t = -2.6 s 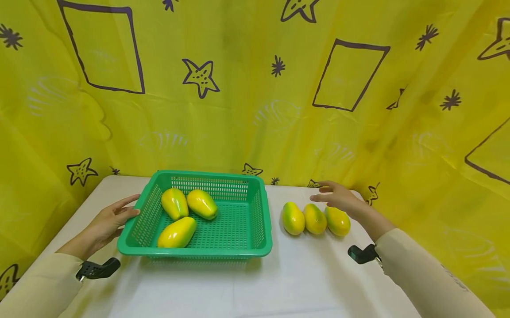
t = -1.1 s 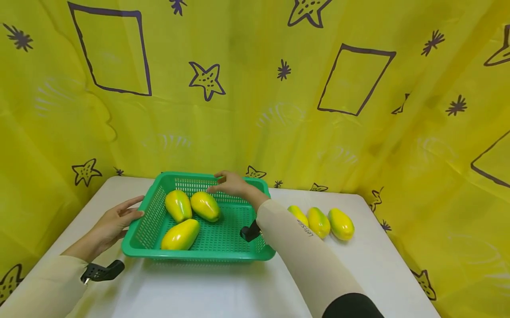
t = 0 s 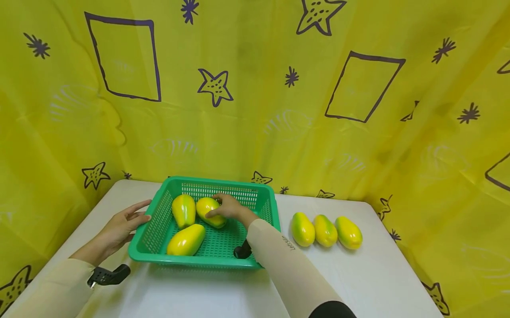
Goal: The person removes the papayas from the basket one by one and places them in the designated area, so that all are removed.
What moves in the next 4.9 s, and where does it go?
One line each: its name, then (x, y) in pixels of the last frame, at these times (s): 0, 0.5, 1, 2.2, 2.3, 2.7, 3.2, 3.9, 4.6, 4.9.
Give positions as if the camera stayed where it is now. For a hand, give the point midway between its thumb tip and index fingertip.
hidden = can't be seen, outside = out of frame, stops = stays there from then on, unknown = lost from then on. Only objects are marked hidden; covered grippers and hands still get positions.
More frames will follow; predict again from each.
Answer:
yellow-green papaya: (210, 212) (212, 212) (215, 212) (227, 209) (228, 209) (236, 211) (252, 215) (284, 227) (306, 251) (309, 257)
right hand: (211, 207) (212, 206) (215, 206) (229, 201) (231, 201) (240, 202) (257, 206) (289, 218) (313, 242) (316, 246)

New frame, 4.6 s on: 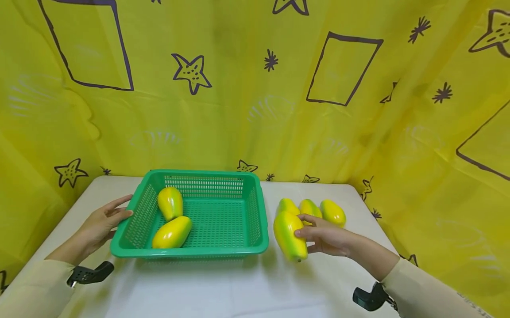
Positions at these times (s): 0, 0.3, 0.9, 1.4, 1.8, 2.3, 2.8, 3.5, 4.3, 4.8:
yellow-green papaya: (290, 236) (293, 241) (297, 249) (298, 254) (298, 256) (298, 256) (291, 256) (286, 263) stops
right hand: (297, 227) (301, 231) (304, 240) (304, 246) (305, 249) (305, 248) (305, 247) (307, 222) (217, 181) (179, 201)

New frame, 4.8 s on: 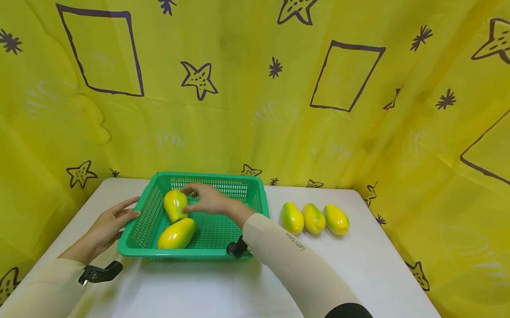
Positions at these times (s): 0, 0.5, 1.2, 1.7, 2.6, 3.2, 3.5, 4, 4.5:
yellow-green papaya: (177, 235) (177, 235) (176, 235) (177, 235) (177, 233) (183, 224) (187, 221) (194, 216) (206, 210)
right hand: (184, 202) (183, 217) (177, 229) (179, 233) (183, 230) (186, 221) (187, 217) (197, 212) (211, 203)

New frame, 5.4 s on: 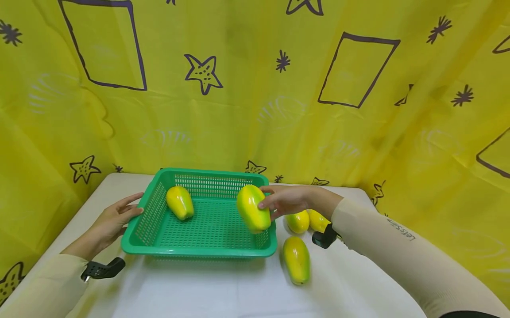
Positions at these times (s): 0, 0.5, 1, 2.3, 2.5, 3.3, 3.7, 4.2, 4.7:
yellow-green papaya: (253, 209) (292, 217) (323, 227) (324, 258) (325, 258) (326, 263) (328, 263) stops
right hand: (258, 202) (296, 210) (327, 221) (332, 251) (332, 252) (333, 252) (335, 252) (338, 252) (349, 241)

